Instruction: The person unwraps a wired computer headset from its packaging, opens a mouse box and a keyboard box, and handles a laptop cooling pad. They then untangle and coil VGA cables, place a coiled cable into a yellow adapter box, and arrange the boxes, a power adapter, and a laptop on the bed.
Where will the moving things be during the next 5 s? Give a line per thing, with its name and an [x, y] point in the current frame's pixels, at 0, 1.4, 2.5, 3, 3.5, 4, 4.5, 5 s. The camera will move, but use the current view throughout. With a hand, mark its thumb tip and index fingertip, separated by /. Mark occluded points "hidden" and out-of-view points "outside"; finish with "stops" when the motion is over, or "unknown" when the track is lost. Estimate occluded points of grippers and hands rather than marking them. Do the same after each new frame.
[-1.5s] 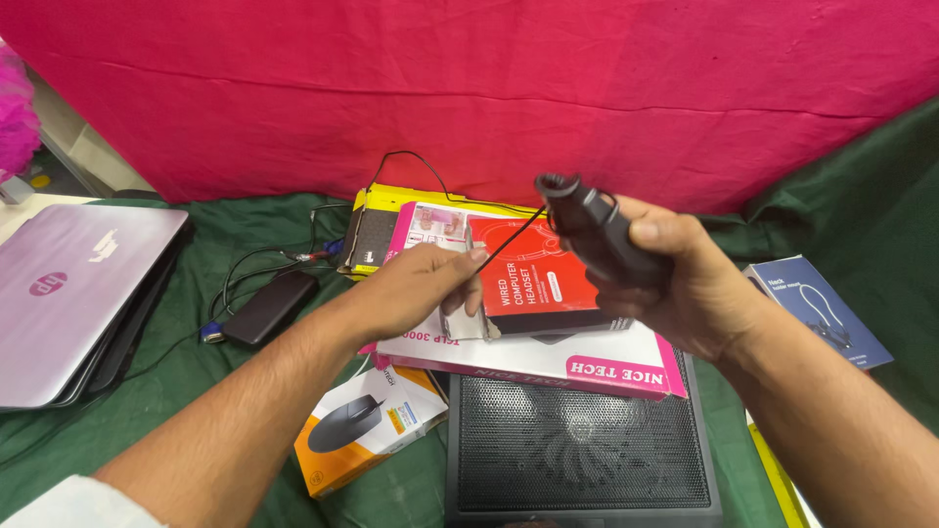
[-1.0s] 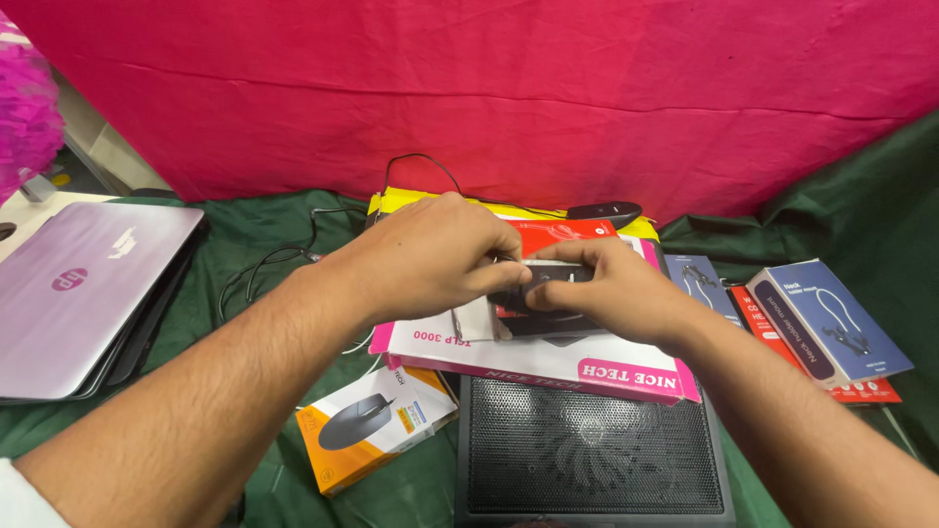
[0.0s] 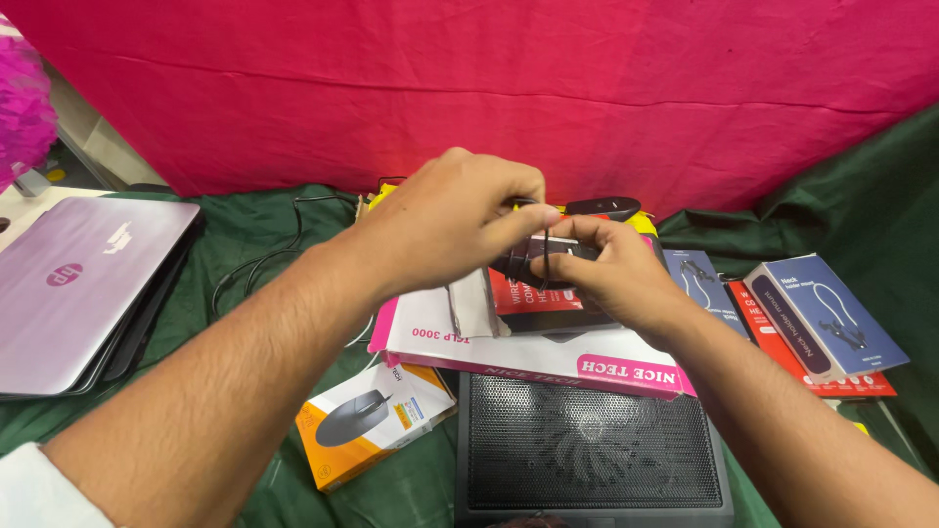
black wired mouse: [540, 261] [539, 249] [598, 211] [563, 223] [515, 285] [543, 216] [579, 200] [534, 285]
left hand: [554, 214]/[532, 222] [504, 284]/[491, 289] [489, 292]/[465, 336] [517, 317]/[494, 328] [515, 224]/[483, 242] [468, 283]/[456, 304] [486, 254]/[468, 263] [532, 179]/[521, 187]
right hand: [545, 269]/[544, 259] [522, 269]/[555, 227] [649, 189]/[592, 224] [578, 221]/[578, 214] [539, 268]/[518, 268] [592, 197]/[540, 217] [613, 190]/[576, 203] [536, 297]/[538, 268]

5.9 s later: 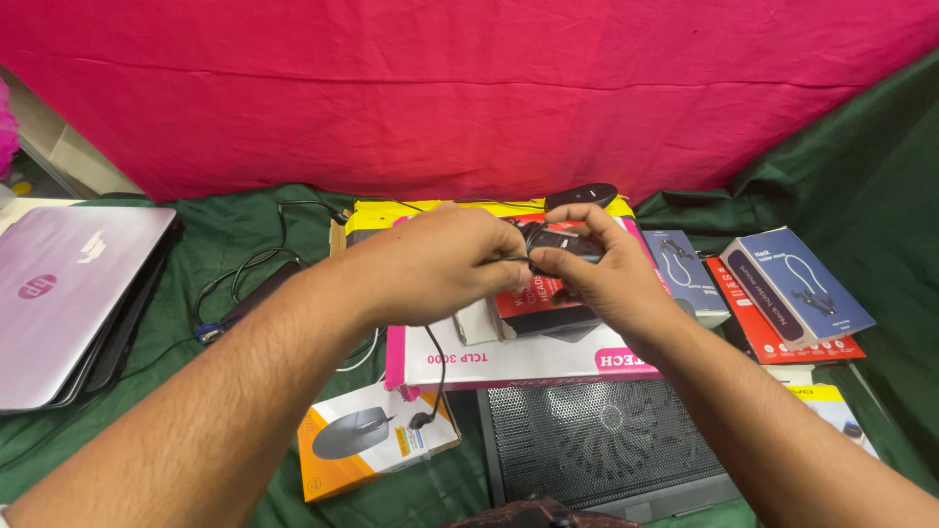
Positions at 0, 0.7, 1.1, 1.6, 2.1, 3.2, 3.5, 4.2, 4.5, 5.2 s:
black wired mouse: [555, 246] [539, 239] [541, 250] [499, 305] [521, 234] [557, 343] [592, 340] [584, 339] [572, 354] [557, 238]
orange and white mouse box: [377, 437] [377, 437] [377, 437] [377, 437] [377, 437] [377, 437] [377, 437] [361, 428] [304, 420] [415, 226]
left hand: [525, 275]/[508, 287] [504, 252]/[509, 255] [523, 309]/[519, 316] [501, 251]/[488, 255] [470, 258]/[481, 245] [508, 283]/[503, 284] [374, 356]/[352, 328] [353, 486]/[362, 393] [280, 473]/[327, 360] [392, 299]/[396, 159]
right hand: [540, 254]/[545, 223] [587, 224]/[563, 221] [562, 241]/[550, 227] [523, 295]/[517, 286] [565, 218]/[517, 235] [532, 353]/[523, 283] [567, 341]/[561, 277] [560, 344]/[560, 276] [545, 365]/[536, 294] [526, 245]/[509, 161]

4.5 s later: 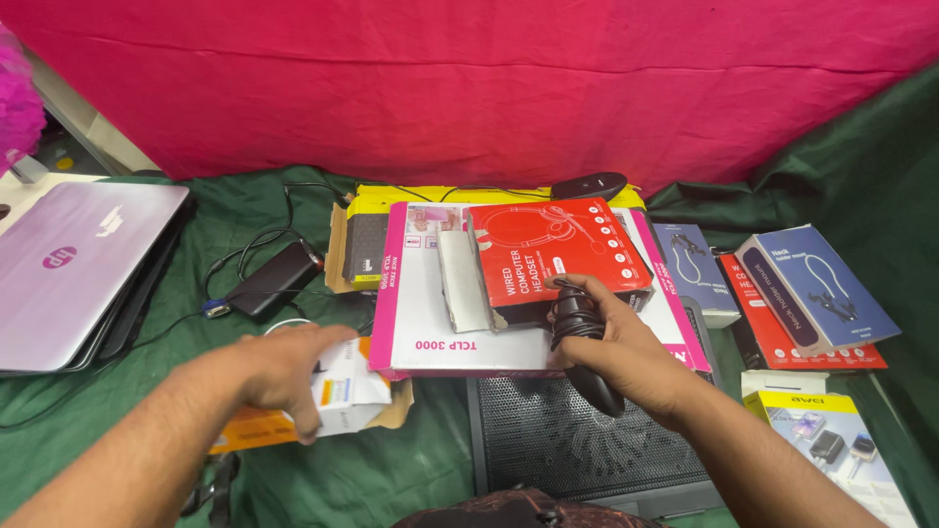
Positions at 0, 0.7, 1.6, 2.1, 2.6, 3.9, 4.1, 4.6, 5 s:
black wired mouse: [585, 346] [573, 228] [607, 224] [605, 227] [597, 224] [629, 259] [632, 259] [702, 134] [527, 189]
orange and white mouse box: [315, 396] [407, 212] [502, 253] [508, 262] [512, 266] [521, 272] [524, 272] [529, 268] [519, 308]
left hand: [295, 444]/[345, 339] [405, 283]/[414, 143] [529, 325]/[481, 190] [538, 334]/[469, 200] [529, 304]/[481, 183] [556, 325]/[493, 183] [557, 324]/[492, 184] [557, 308]/[497, 187] [571, 303]/[538, 201]
right hand: [556, 356]/[553, 285] [540, 234]/[528, 148] [565, 248]/[572, 165] [547, 251]/[592, 184] [556, 243]/[582, 188] [589, 260]/[601, 226] [592, 259]/[606, 228] [737, 63]/[687, 98] [543, 130]/[537, 142]

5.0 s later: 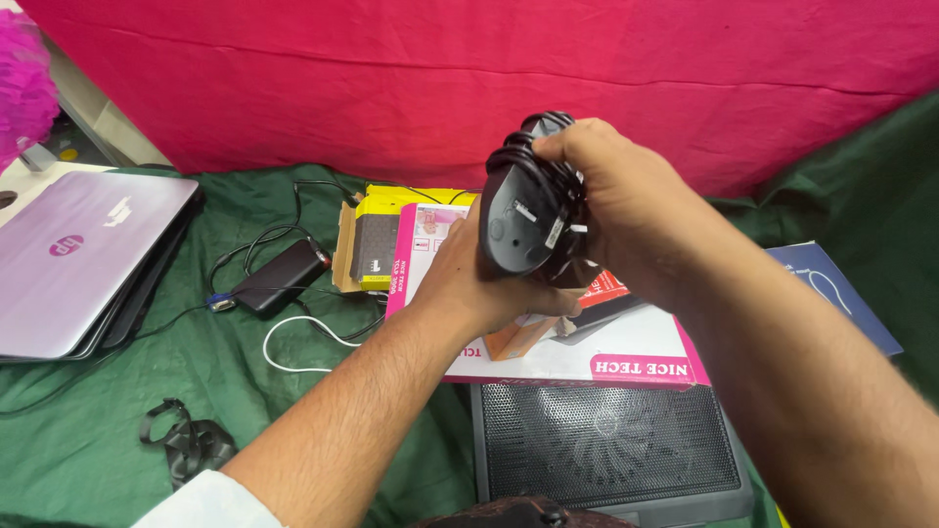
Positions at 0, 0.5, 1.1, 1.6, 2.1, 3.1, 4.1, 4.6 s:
black wired mouse: [531, 198] [569, 167] [609, 170] [567, 213] [527, 249] [540, 281] [524, 257] [536, 258]
orange and white mouse box: [521, 315] [529, 293] [535, 283] [535, 293] [523, 286] [528, 291] [526, 279] [526, 281]
left hand: [571, 313]/[541, 210] [566, 312]/[539, 223] [568, 315]/[512, 195] [575, 317]/[533, 207] [557, 309]/[504, 200] [534, 275]/[524, 258] [515, 241]/[488, 166] [517, 237]/[509, 205]
right hand: [549, 140]/[543, 151] [567, 137]/[615, 117] [588, 143]/[661, 120] [536, 220]/[583, 190] [528, 243]/[550, 246] [550, 284]/[559, 225] [535, 275]/[549, 185] [565, 283]/[545, 243]

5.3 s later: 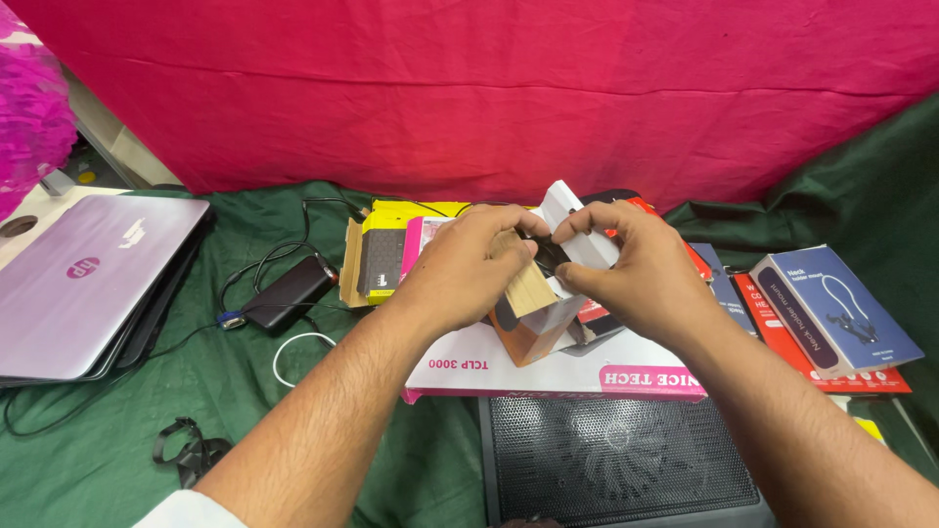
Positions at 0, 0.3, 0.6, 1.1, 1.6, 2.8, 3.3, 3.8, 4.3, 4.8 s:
orange and white mouse box: [538, 290] [534, 288] [533, 292] [534, 291] [535, 291] [547, 285] [556, 278] [523, 265] [696, 182] [726, 265]
left hand: [535, 245]/[545, 226] [475, 227]/[474, 190] [502, 231]/[510, 205] [540, 225]/[512, 214] [541, 241]/[517, 202] [541, 270]/[512, 256] [586, 354]/[495, 236] [535, 294]/[495, 259] [550, 267]/[542, 254] [564, 311]/[542, 276]
right hand: [559, 275]/[562, 243] [550, 274]/[556, 239] [561, 280]/[559, 240] [570, 253]/[561, 230] [559, 244]/[559, 198] [566, 255]/[553, 254] [570, 260]/[571, 251] [560, 272]/[540, 261] [697, 211]/[731, 180] [702, 296]/[763, 259]

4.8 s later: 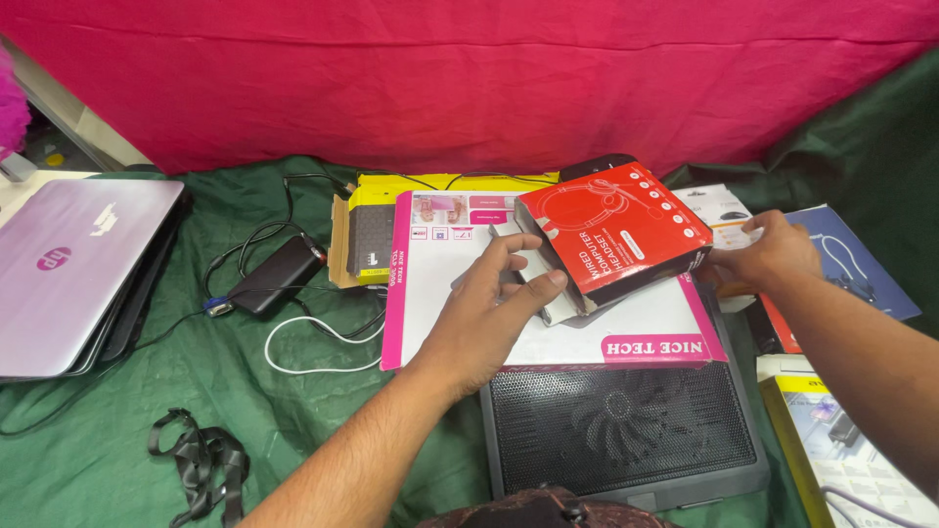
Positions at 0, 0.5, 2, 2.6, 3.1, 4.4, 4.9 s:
red headset box: [610, 235] [610, 235] [569, 261] [790, 227] [767, 221] stops
pink and white cooling pad box: [540, 286] [540, 286] [540, 286] [540, 286] [540, 286] [530, 286] [519, 277]
left hand: [559, 280]/[536, 245] [558, 315]/[547, 287] [508, 223]/[517, 232] [510, 253]/[512, 258] [510, 248]/[500, 243] [422, 299]/[420, 277] [411, 294]/[415, 279]
right hand: [694, 258]/[755, 219] [699, 250]/[729, 216] [618, 249]/[596, 259] [824, 235]/[789, 229] [831, 237]/[813, 257] [649, 293]/[651, 286] [632, 268]/[633, 260]

